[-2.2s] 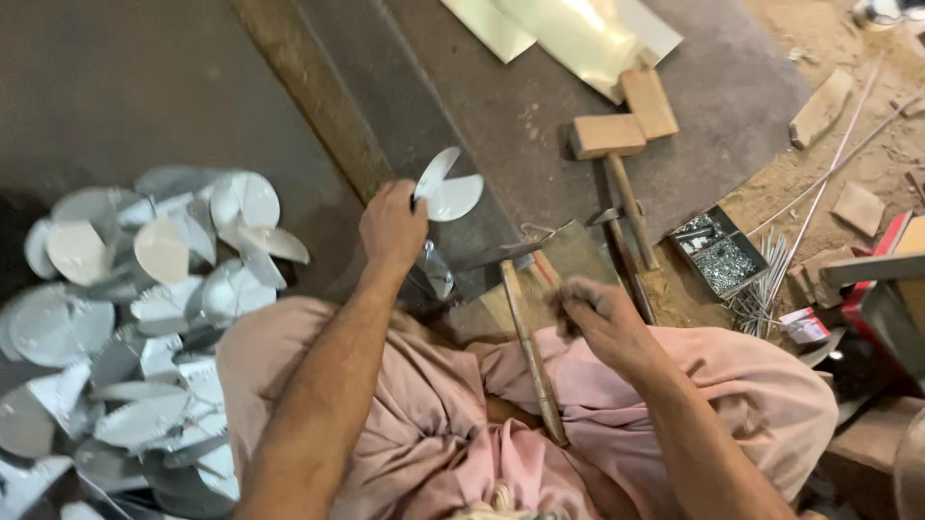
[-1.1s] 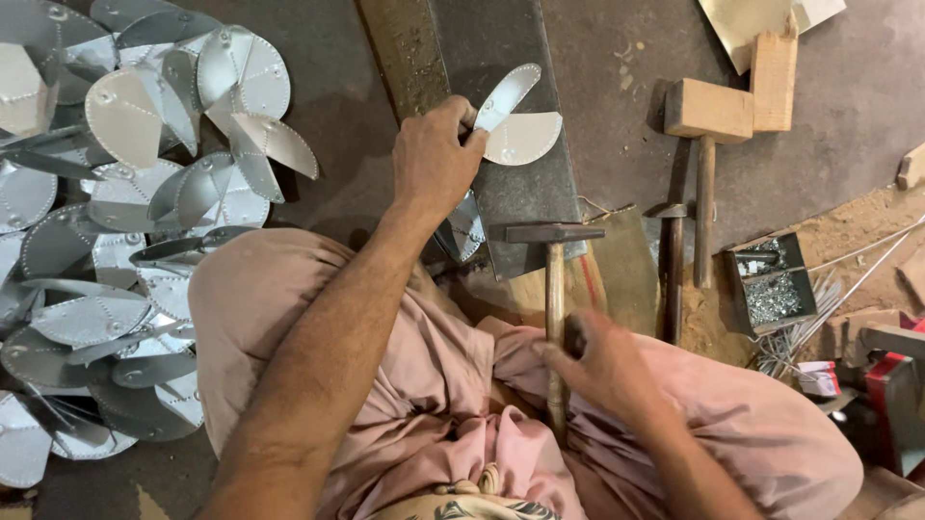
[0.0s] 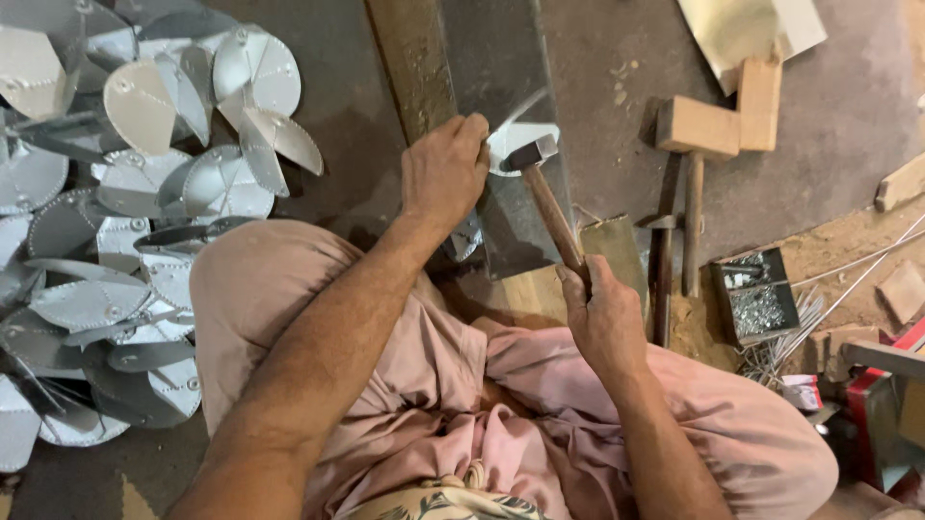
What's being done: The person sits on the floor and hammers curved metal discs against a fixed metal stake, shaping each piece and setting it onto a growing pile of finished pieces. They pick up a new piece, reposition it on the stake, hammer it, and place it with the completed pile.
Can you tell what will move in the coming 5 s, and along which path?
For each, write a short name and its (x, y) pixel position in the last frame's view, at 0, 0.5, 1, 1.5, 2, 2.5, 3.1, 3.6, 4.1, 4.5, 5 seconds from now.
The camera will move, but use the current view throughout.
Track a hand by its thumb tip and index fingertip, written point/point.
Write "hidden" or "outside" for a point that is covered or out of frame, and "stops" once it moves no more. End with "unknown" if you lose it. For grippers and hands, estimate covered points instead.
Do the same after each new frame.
steel hammer with wooden handle: (552, 214) (691, 251) (578, 299) (577, 308) (577, 308) (577, 308) (572, 244) (549, 244) (547, 235) (575, 310) (578, 295)
split curved metal disc: (517, 139) (520, 138) (521, 140) (484, 149) (452, 147) (472, 180) (475, 186) (473, 185) (456, 178) (329, 148) (329, 148)
left hand: (485, 147)/(477, 137) (487, 145)/(477, 138) (503, 130)/(502, 102) (503, 127)/(479, 122) (461, 123)/(448, 110) (477, 161)/(463, 155) (478, 164)/(462, 158) (479, 165)/(462, 160) (450, 159)/(443, 152) (449, 224)/(452, 171) (453, 218)/(460, 189)
right hand: (567, 274)/(580, 274) (615, 294)/(613, 289) (607, 309)/(599, 322) (602, 260)/(597, 244) (507, 183)/(514, 181) (591, 231)/(598, 228) (587, 301)/(588, 304) (561, 292)/(547, 301) (554, 284)/(563, 278) (606, 298)/(596, 304) (609, 287)/(605, 282)

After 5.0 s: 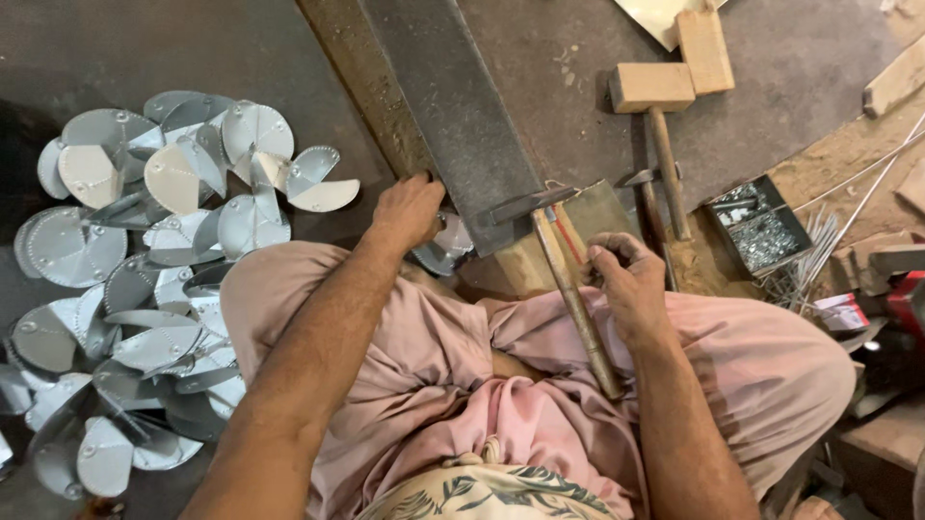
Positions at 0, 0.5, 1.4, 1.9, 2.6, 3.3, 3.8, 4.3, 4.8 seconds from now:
steel hammer with wooden handle: (564, 277) (564, 277) (564, 277) (564, 277) (540, 225) (655, 223) (584, 280) stops
split curved metal disc: (445, 238) (421, 219) (413, 172) (439, 189) (441, 190) (442, 191) (471, 144) (433, 82) (436, 76)
left hand: (440, 221)/(440, 195) (398, 200)/(403, 189) (415, 154)/(419, 147) (446, 175)/(435, 176) (447, 177)/(435, 175) (450, 177)/(437, 174) (461, 151)/(452, 127) (432, 117)/(433, 123) (439, 116)/(434, 130)
right hand: (594, 250)/(590, 247) (600, 253)/(599, 243) (466, 186)/(464, 177) (558, 265)/(586, 246) (546, 259)/(560, 255) (580, 251)/(578, 245) (616, 277)/(609, 275) (539, 191)/(538, 198) (488, 169)/(493, 167)

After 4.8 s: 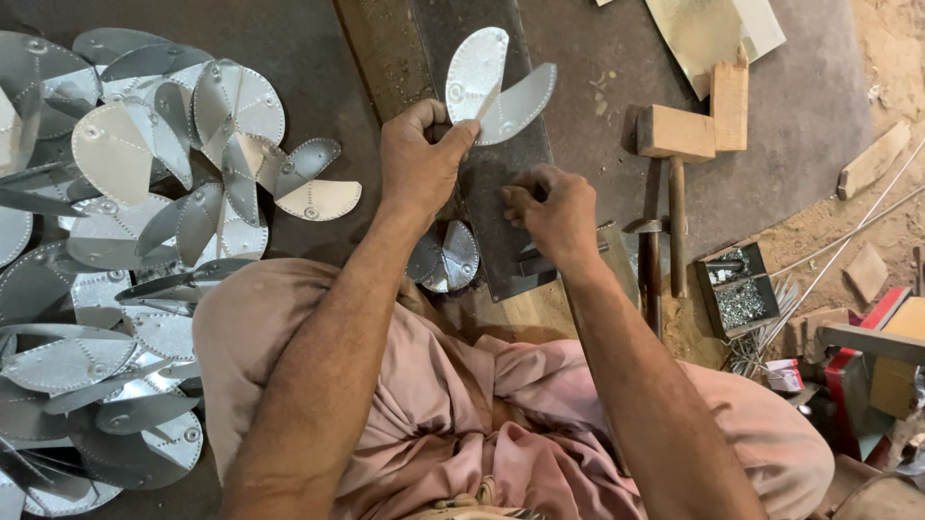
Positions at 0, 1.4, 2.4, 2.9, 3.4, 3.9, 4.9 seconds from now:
steel hammer with wooden handle: (575, 311) (579, 237) (730, 268) (573, 331) (573, 341) (573, 341) (573, 266)
split curved metal disc: (496, 90) (509, 165) (510, 158) (463, 129) (471, 139) (469, 131) (487, 174)
left hand: (473, 124)/(463, 137) (479, 170)/(470, 159) (478, 167)/(469, 160) (444, 120)/(438, 95) (462, 132)/(453, 116) (459, 129)/(436, 100) (479, 157)/(467, 146)
right hand: (509, 190)/(512, 186) (578, 293)/(583, 278) (616, 300)/(618, 288) (601, 327)/(591, 321) (586, 263)/(577, 258) (501, 181)/(514, 180) (581, 309)/(573, 305)

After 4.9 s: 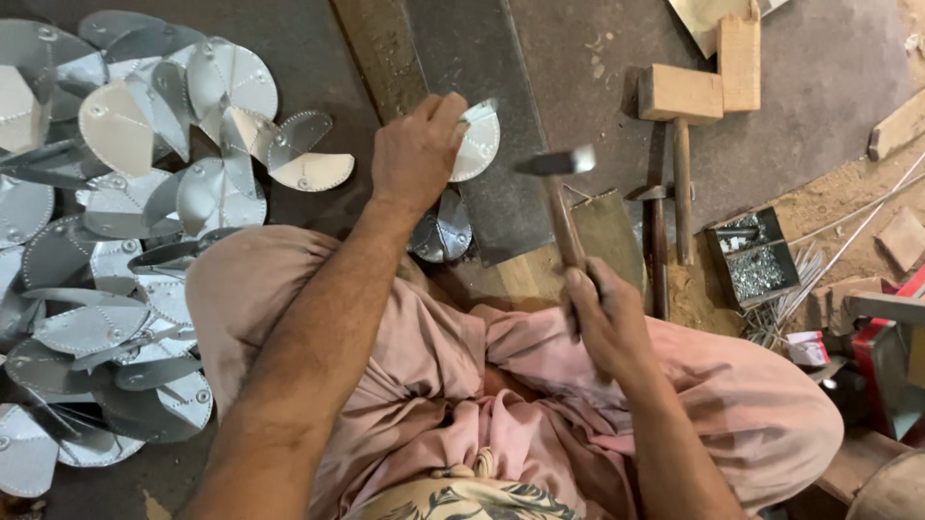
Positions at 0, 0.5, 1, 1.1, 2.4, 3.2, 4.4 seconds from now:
steel hammer with wooden handle: (567, 231) (549, 191) (574, 198) (592, 175) (540, 291) (540, 291) (553, 203)
split curved metal disc: (474, 140) (479, 140) (476, 141) (476, 141) (309, 106) stops
split curved metal disc: (441, 231) (441, 231) (441, 231) (441, 231) (482, 155) (467, 135) (485, 152)
left hand: (468, 124)/(455, 113) (470, 125)/(462, 116) (470, 121)/(462, 112) (467, 124)/(460, 115) (460, 138)/(449, 116) (462, 127)/(446, 97) (470, 134)/(472, 126)
right hand: (575, 274)/(569, 272) (555, 238)/(568, 218) (572, 238)/(575, 245) (591, 241)/(598, 242) (591, 260)/(583, 259) (547, 150)/(552, 158) (565, 261)/(576, 244)

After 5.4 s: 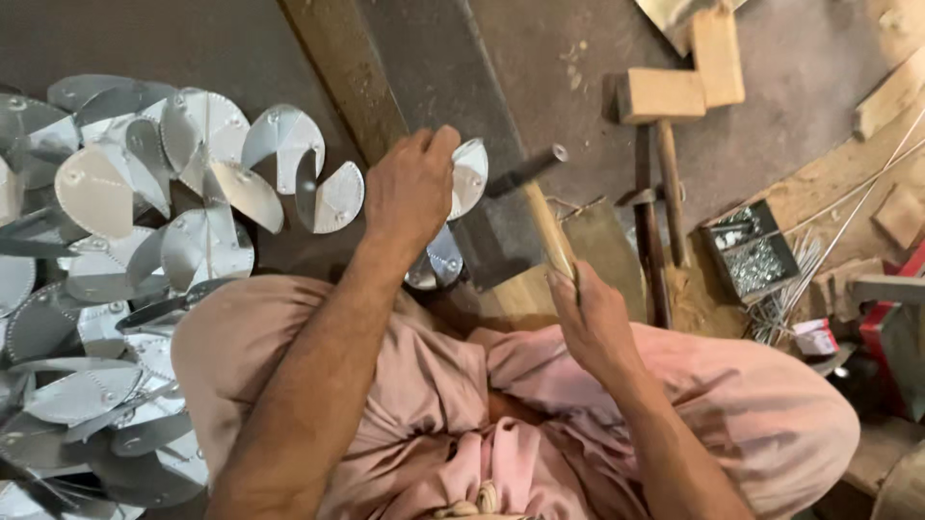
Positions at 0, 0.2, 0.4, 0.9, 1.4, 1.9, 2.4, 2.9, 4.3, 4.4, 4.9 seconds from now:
steel hammer with wooden handle: (549, 231) (689, 252) (728, 280) (542, 279) (550, 295) (550, 295) (550, 295) (550, 295) (555, 217) (531, 217) (531, 211)
split curved metal disc: (465, 178) (452, 142) (416, 116) (447, 81) (440, 81) (432, 135) (463, 128) (436, 98) (481, 146) stops
left hand: (450, 161)/(445, 151) (439, 128)/(429, 113) (416, 121)/(387, 72) (429, 122)/(429, 120) (439, 141)/(445, 125) (454, 150)/(465, 157) (434, 153)/(418, 141) (418, 119)/(409, 125) (451, 160)/(439, 155) stops
right hand: (554, 277)/(561, 272) (610, 297)/(614, 304) (874, 248)/(805, 278) (546, 328)/(555, 342) (596, 288)/(591, 268) (586, 284)/(580, 273) (573, 242)/(562, 236) (471, 170)/(476, 160) (565, 286)/(574, 268) (561, 288)/(568, 267) (559, 289)/(557, 281)

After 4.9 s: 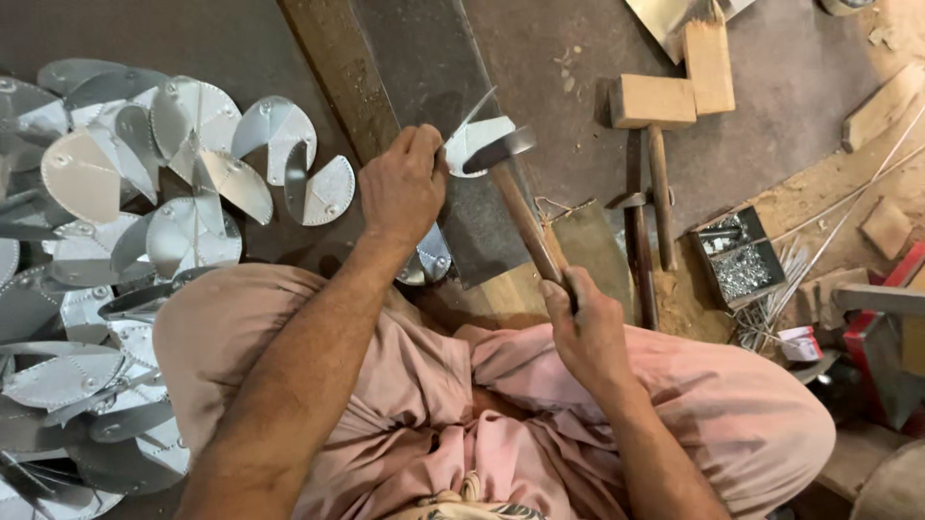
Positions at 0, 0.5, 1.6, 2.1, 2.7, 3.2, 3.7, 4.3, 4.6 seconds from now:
steel hammer with wooden handle: (520, 209) (592, 255) (540, 306) (540, 306) (540, 306) (525, 239) (513, 247) (552, 283) (547, 314)
split curved metal disc: (477, 140) (479, 140) (420, 156) (411, 178) (425, 196) (425, 195) (426, 195) (309, 143) (277, 140)
left hand: (444, 158)/(432, 152) (445, 155)/(432, 150) (423, 121)/(411, 126) (408, 150)/(399, 152) (428, 177)/(410, 169) (427, 174)/(410, 167) (425, 173)/(412, 165) (324, 144)/(310, 129) (404, 244)/(417, 211)
right hand: (547, 288)/(546, 281) (549, 278)/(559, 273) (549, 231)/(538, 237) (451, 193)/(448, 182) (541, 288)/(561, 263) (542, 289)/(551, 284) (525, 271)/(514, 298) (548, 296)/(549, 325) (581, 293)/(571, 273)

